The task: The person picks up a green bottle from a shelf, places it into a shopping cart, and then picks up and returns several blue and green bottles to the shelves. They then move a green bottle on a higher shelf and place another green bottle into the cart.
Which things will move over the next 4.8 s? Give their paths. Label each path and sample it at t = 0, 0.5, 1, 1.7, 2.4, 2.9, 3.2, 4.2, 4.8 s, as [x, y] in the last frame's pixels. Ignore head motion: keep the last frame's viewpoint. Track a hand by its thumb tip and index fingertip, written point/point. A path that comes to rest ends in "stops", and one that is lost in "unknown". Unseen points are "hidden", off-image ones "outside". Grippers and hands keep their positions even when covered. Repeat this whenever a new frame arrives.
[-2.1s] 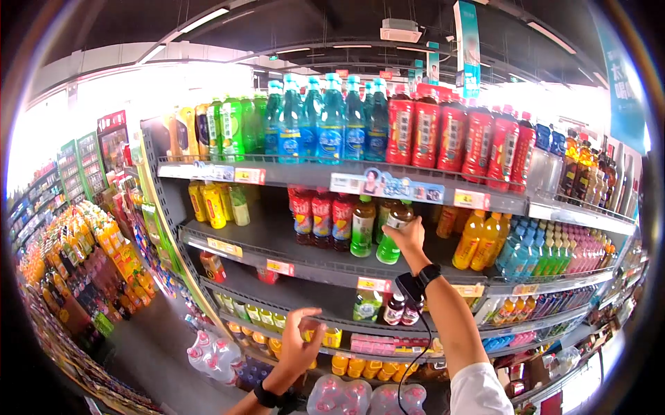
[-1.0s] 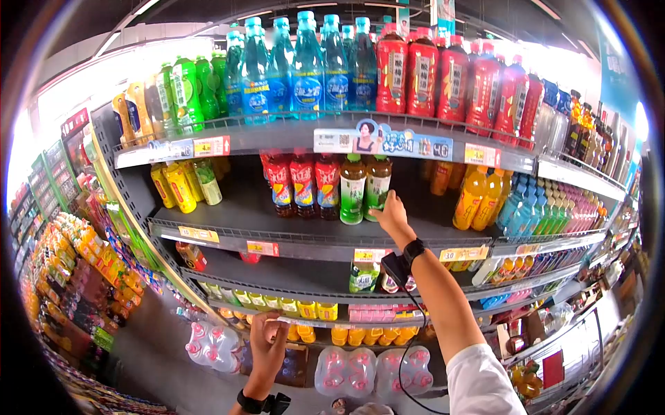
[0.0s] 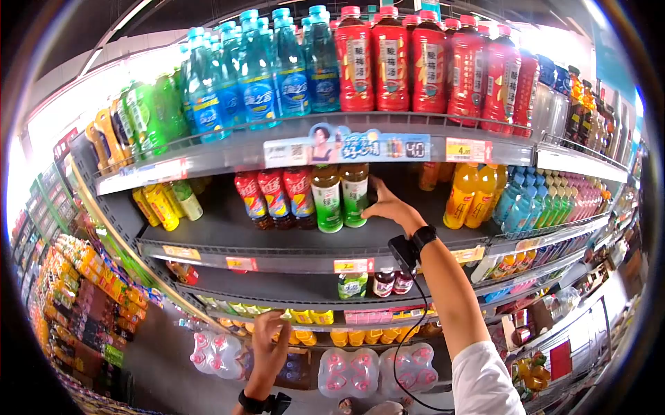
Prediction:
left hand: [290, 326]/[280, 315] [360, 220]/[344, 208] [358, 217]/[345, 210] [358, 217]/[349, 211] [358, 218]/[346, 214] [359, 219]/[346, 217] [360, 218]/[349, 218] [328, 252]/[308, 244] unknown
right hand: [363, 212]/[367, 175] [378, 169]/[380, 158] [380, 164]/[381, 152] [375, 162]/[378, 145] [369, 164]/[368, 144] [372, 160]/[369, 153] [432, 234]/[427, 235] [543, 384]/[541, 388] unknown

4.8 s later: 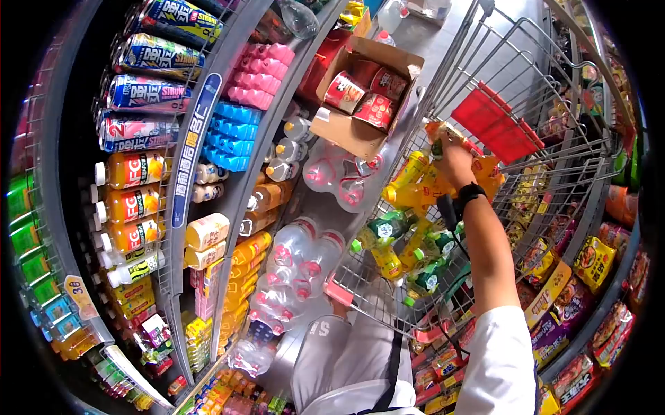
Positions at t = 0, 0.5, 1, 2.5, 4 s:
green tea bottle: [476, 174] [494, 182] outside [117, 390] [115, 382]

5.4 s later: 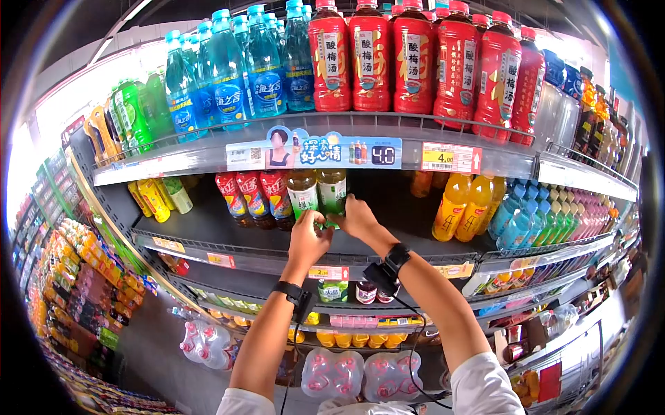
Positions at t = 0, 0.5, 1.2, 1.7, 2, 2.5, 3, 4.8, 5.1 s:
left hand: [332, 229]/[322, 222] [320, 221]/[312, 219] [317, 220]/[310, 221] [323, 219]/[313, 233] [324, 219]/[313, 234] [330, 218]/[315, 231] [337, 219]/[321, 218] [329, 216]/[316, 218] [327, 216]/[314, 218]
right hand: [329, 219]/[349, 206] [327, 218]/[351, 200] [337, 224]/[350, 199] [343, 177]/[342, 166] [341, 181]/[341, 167] [345, 188]/[345, 172] [339, 191]/[336, 178] [353, 163]/[350, 157] [362, 163]/[354, 158]

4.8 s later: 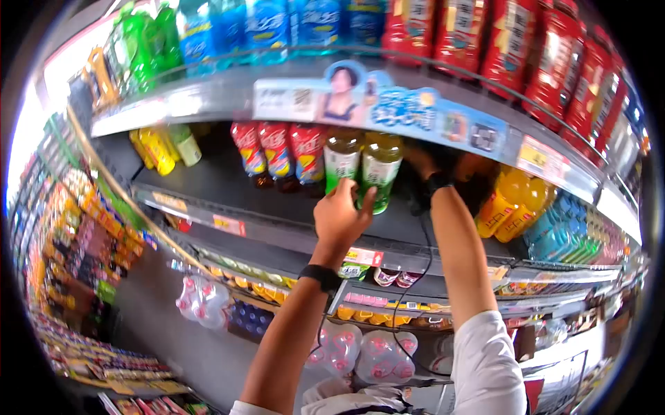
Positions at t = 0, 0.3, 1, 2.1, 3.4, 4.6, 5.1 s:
green grape drink bottle: hidden hidden hidden hidden [496, 413] [534, 403] outside
left hand: [372, 190]/[355, 190] [370, 190]/[352, 190] [373, 189]/[354, 195] [376, 198]/[358, 188] [491, 367]/[491, 368] [513, 413]/[528, 381] outside/[406, 402]
right hand: [397, 128]/[392, 121] [407, 131]/[398, 124] [408, 154]/[403, 139] [377, 201]/[384, 191] [477, 414]/[480, 408] [533, 408]/[541, 397] outside/[441, 392]

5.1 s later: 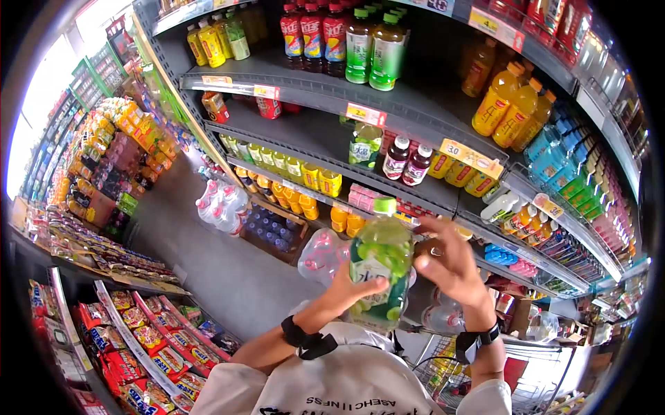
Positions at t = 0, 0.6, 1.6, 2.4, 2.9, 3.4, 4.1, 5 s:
green grape drink bottle: [379, 268] [328, 202] [312, 107] [327, 103] [317, 105] [310, 109] hidden hidden
green grape drink bottle: [365, 145] [365, 145] [365, 145] [365, 145] [363, 142] [338, 127] [317, 122] [326, 119]
left hand: [390, 288]/[386, 255] [334, 221]/[327, 194] [314, 114]/[316, 103] [327, 114]/[327, 98] [323, 120]/[321, 113] [323, 130]/[330, 113] [317, 121]/[317, 111] [320, 116]/[316, 111]
right hand: [416, 267]/[421, 227] [326, 235]/[347, 196] [318, 123]/[327, 112] [324, 138]/[333, 132] [355, 144]/[372, 144] [338, 139]/[355, 136] [320, 130]/[331, 120] [426, 319]/[433, 313]

